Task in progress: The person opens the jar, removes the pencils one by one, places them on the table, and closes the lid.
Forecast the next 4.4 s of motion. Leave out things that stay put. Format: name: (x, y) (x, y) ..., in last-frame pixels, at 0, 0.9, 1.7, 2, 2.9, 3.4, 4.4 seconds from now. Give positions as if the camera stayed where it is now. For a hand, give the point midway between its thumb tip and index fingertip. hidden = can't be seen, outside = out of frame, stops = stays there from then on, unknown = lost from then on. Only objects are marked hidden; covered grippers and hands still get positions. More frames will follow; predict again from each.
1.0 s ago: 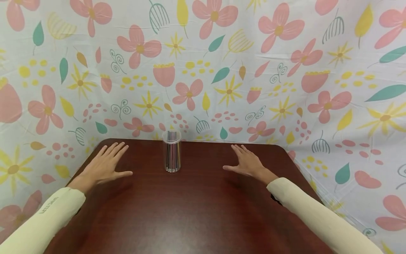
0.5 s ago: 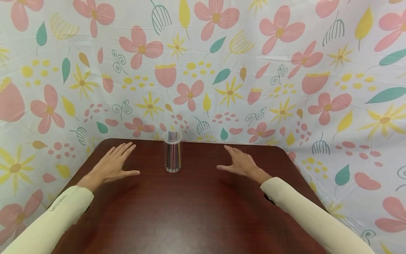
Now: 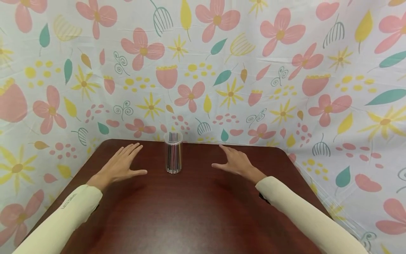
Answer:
left hand: (151, 158) (164, 155) (170, 152) (172, 151) (176, 148) stops
right hand: (223, 155) (210, 152) (199, 148) (195, 146) (182, 138) (178, 137) (178, 136)

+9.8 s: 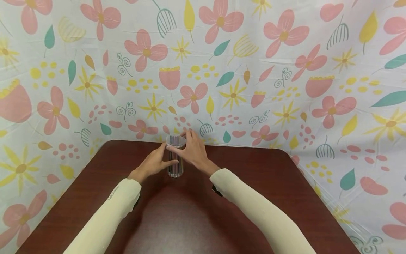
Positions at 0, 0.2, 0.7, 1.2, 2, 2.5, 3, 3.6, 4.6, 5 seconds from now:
clear round plastic lid: (176, 140) (176, 141) (176, 141) (177, 140) (189, 138) (195, 143) (194, 161) (192, 170) stops
right hand: (181, 142) (181, 140) (180, 140) (180, 139) (192, 136) (199, 142) (200, 161) (197, 170) (197, 169) (199, 159)

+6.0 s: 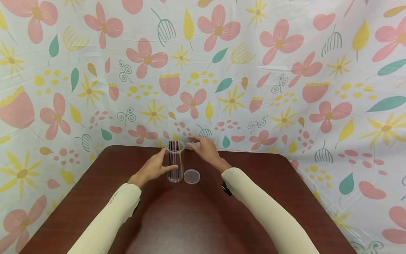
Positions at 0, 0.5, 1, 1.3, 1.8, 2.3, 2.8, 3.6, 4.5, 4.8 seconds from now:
yellow pencil: (181, 162) (181, 162) (181, 162) (181, 162) (180, 160) (180, 155) (179, 148) (184, 127) (202, 144) (205, 159)
right hand: (194, 141) (188, 140) (184, 141) (184, 142) (183, 143) (186, 134) (186, 125) (194, 102) (210, 120) (212, 135)

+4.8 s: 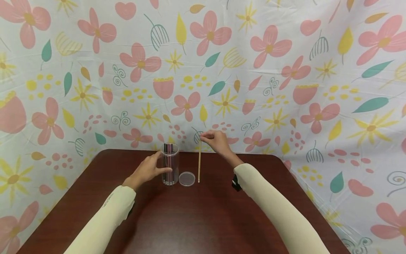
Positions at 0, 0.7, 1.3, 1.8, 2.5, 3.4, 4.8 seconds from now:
yellow pencil: (199, 160) (198, 175) (197, 184) (197, 187) stops
right hand: (206, 137) (204, 152) (203, 162) (203, 168) (202, 168) (205, 168) (198, 150)

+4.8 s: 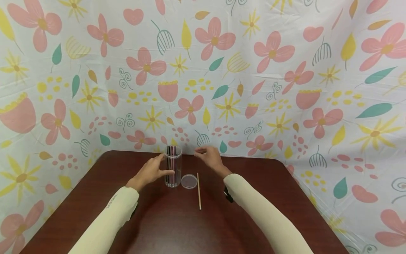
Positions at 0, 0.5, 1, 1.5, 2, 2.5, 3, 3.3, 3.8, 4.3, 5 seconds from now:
dark green pencil: hidden hidden hidden hidden hidden hidden hidden (172, 164) (172, 162) (175, 152) (179, 145)
right hand: (201, 153) (195, 145) (188, 141) (180, 144) (176, 147) (175, 149) (177, 148) (179, 144) (182, 140) (185, 134) (190, 124)

